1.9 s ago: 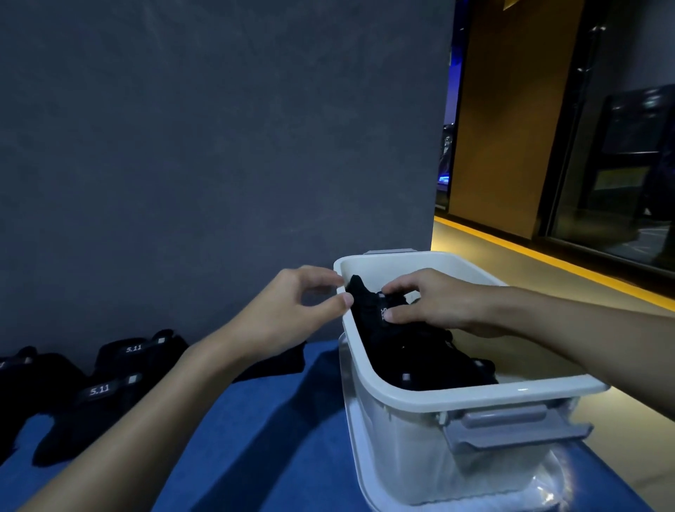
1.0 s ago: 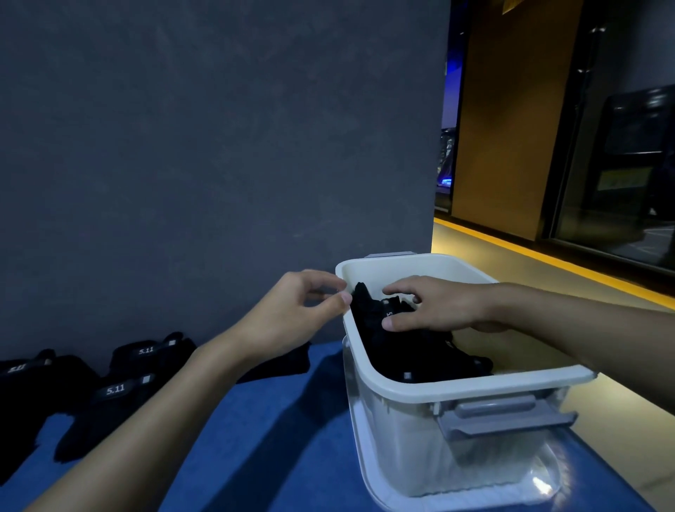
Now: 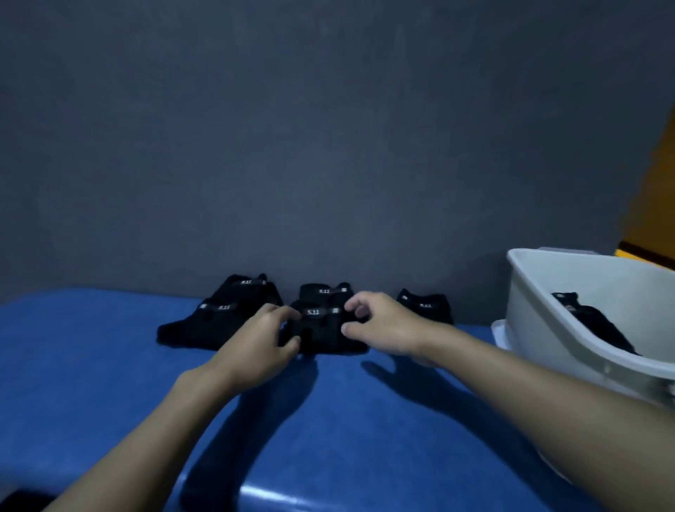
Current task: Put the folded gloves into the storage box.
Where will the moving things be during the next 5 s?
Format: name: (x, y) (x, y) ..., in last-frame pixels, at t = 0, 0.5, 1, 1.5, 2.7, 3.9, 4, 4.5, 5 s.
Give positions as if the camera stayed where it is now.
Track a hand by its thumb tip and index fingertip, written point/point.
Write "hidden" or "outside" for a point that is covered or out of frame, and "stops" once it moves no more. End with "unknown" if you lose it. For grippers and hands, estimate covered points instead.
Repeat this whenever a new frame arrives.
folded black glove: (321, 329) (326, 336) (336, 351) (355, 314) outside (652, 322) (647, 325) (649, 324) (613, 314)
left hand: (299, 336)/(300, 315) (313, 326)/(303, 308) (322, 333)/(304, 325) (348, 299)/(321, 289) outside (673, 330)/(637, 307) (645, 335)/(628, 307) (647, 329)/(631, 308) (552, 265)/(549, 260)
right hand: (340, 326)/(342, 308) (334, 321)/(351, 314) (348, 349)/(345, 341) (374, 317)/(367, 301) outside outside outside outside (630, 263)/(621, 233)

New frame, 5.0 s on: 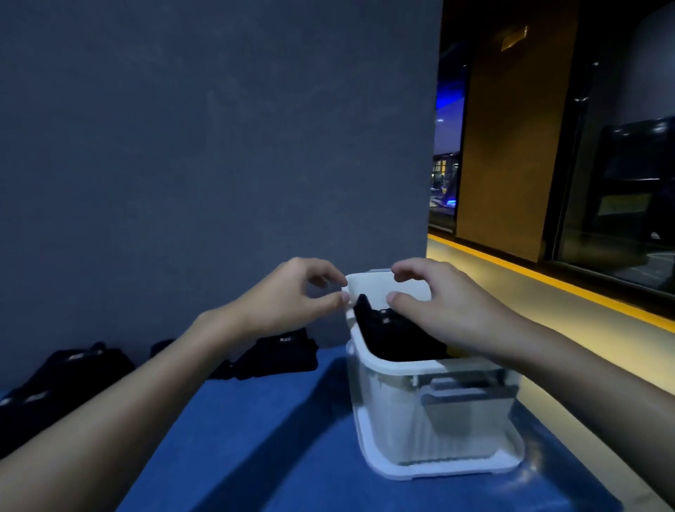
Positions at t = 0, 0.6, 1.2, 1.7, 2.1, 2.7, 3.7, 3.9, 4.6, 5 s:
folded black glove: (26, 415) (26, 415) (57, 419) (83, 432) (142, 436) (165, 462) (172, 479) (162, 470) (236, 346) (362, 282)
left hand: (347, 294)/(346, 289) (149, 375)/(150, 370) (13, 420)/(17, 412) (40, 418)/(26, 411) (98, 414)/(85, 422) (140, 448)/(130, 433) (143, 443)/(121, 417) (150, 423)/(128, 396) (229, 301)/(196, 267) (337, 237)/(310, 217)
right hand: (384, 287)/(385, 262) (200, 368)/(203, 348) (47, 406)/(101, 383) (81, 412)/(111, 388) (142, 424)/(161, 388) (167, 442)/(177, 435) (163, 456)/(175, 471) (165, 458)/(169, 465) (238, 326)/(240, 280) (372, 265)/(361, 240)

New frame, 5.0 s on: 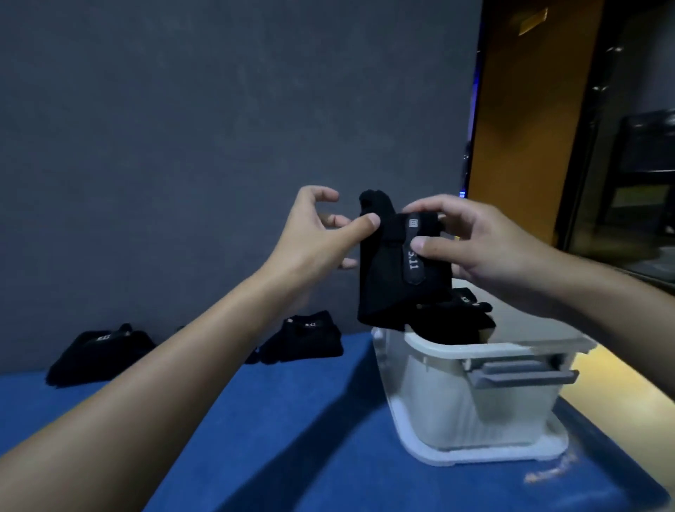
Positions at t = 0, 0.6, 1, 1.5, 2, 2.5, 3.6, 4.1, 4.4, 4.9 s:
folded black glove: (401, 264) (433, 318) (429, 330) (433, 334) (433, 328) stops
folded black glove: (305, 338) (305, 338) (305, 338) (305, 338) (305, 338) (305, 338) (302, 344) (304, 369) (303, 356) (312, 344)
left hand: (374, 217)/(342, 197) (391, 285)/(391, 275) (389, 284)/(392, 275) (390, 284)/(390, 274) (385, 276)/(388, 271) (300, 294)/(305, 291) (284, 363)/(280, 330) (302, 349)/(282, 339) (284, 339)/(280, 327) (288, 323)/(279, 286)
right hand: (412, 246)/(400, 220) (433, 307)/(416, 292) (431, 345)/(407, 317) (434, 330)/(412, 312) (437, 324)/(414, 304) (344, 295)/(332, 282) (311, 337)/(327, 322) (312, 360)/(327, 328) (317, 357)/(336, 318) (319, 350)/(339, 313)

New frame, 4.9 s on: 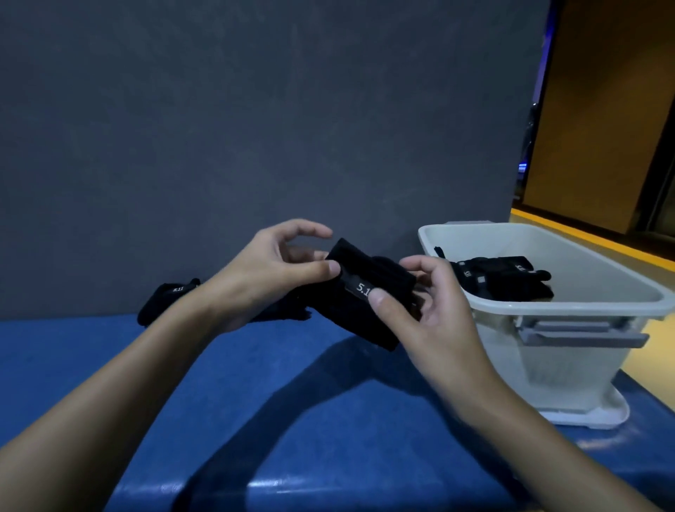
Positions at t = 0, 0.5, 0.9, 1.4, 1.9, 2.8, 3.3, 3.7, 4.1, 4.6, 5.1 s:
folded black glove: (364, 293) (460, 228) (548, 224) (575, 275) (547, 293) (541, 289) (556, 294) stops
folded black glove: (285, 309) (285, 309) (285, 309) (285, 309) (285, 309) (285, 309) (285, 309) (285, 309) (262, 302) (270, 308) (290, 284)
left hand: (342, 274)/(333, 242) (455, 194)/(444, 174) (540, 193)/(535, 174) (566, 256)/(564, 251) (566, 282)/(562, 281) (558, 265)/(557, 256) (362, 242)/(364, 243) (252, 300)/(257, 295) (254, 315)/(257, 296) (254, 311)/(249, 294) (275, 280)/(264, 278)
right hand: (373, 295)/(391, 266) (478, 237)/(490, 208) (568, 222)/(585, 195) (609, 276)/(608, 244) (606, 275)/(606, 238) (601, 271)/(603, 238) (411, 239)/(405, 220) (284, 295)/(284, 285) (266, 293)/(291, 286) (277, 304)/(287, 287) (298, 281)/(304, 257)

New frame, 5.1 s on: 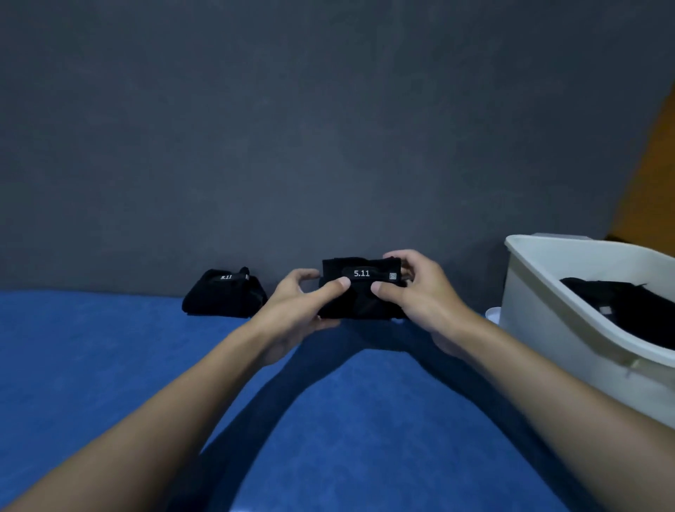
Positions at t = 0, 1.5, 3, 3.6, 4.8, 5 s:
folded black glove: (361, 287) (640, 232) (580, 278) stops
folded black glove: (224, 293) (224, 293) (224, 293) (224, 293) (238, 297) (246, 299)
left hand: (346, 282)/(327, 276) (607, 205)/(571, 209) (550, 263)/(545, 258) (497, 242)/(496, 240) (217, 311)/(218, 291) (224, 307)/(220, 297)
right hand: (371, 285)/(379, 258) (627, 226)/(660, 169) (568, 289)/(561, 258) (533, 251)/(529, 219) (236, 293)/(257, 280) (245, 292)/(263, 283)

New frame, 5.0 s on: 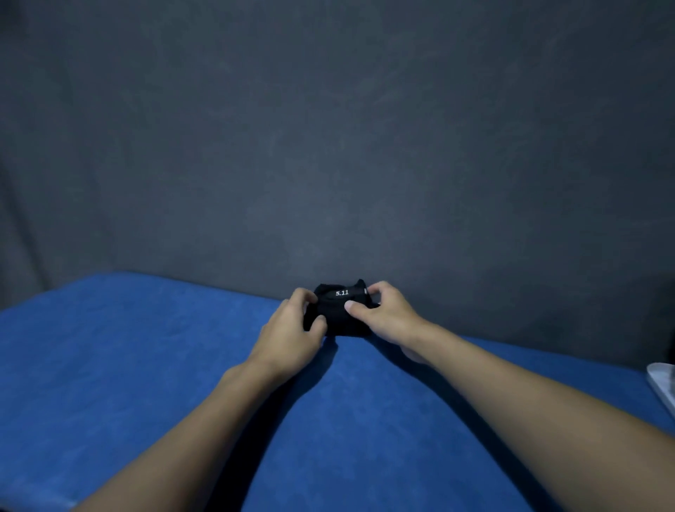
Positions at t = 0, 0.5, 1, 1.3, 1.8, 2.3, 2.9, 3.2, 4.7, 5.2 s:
folded black glove: (341, 309) (393, 312) (600, 252) outside outside outside outside outside outside outside
white plastic storage box: outside outside outside outside outside outside outside outside outside (581, 430)
left hand: (322, 316)/(318, 304) (367, 310)/(349, 305) (572, 229)/(527, 210) outside outside outside outside outside outside outside/(644, 395)
right hand: (345, 303)/(362, 294) (403, 315)/(419, 287) (610, 263)/(642, 231) outside outside outside outside outside outside outside

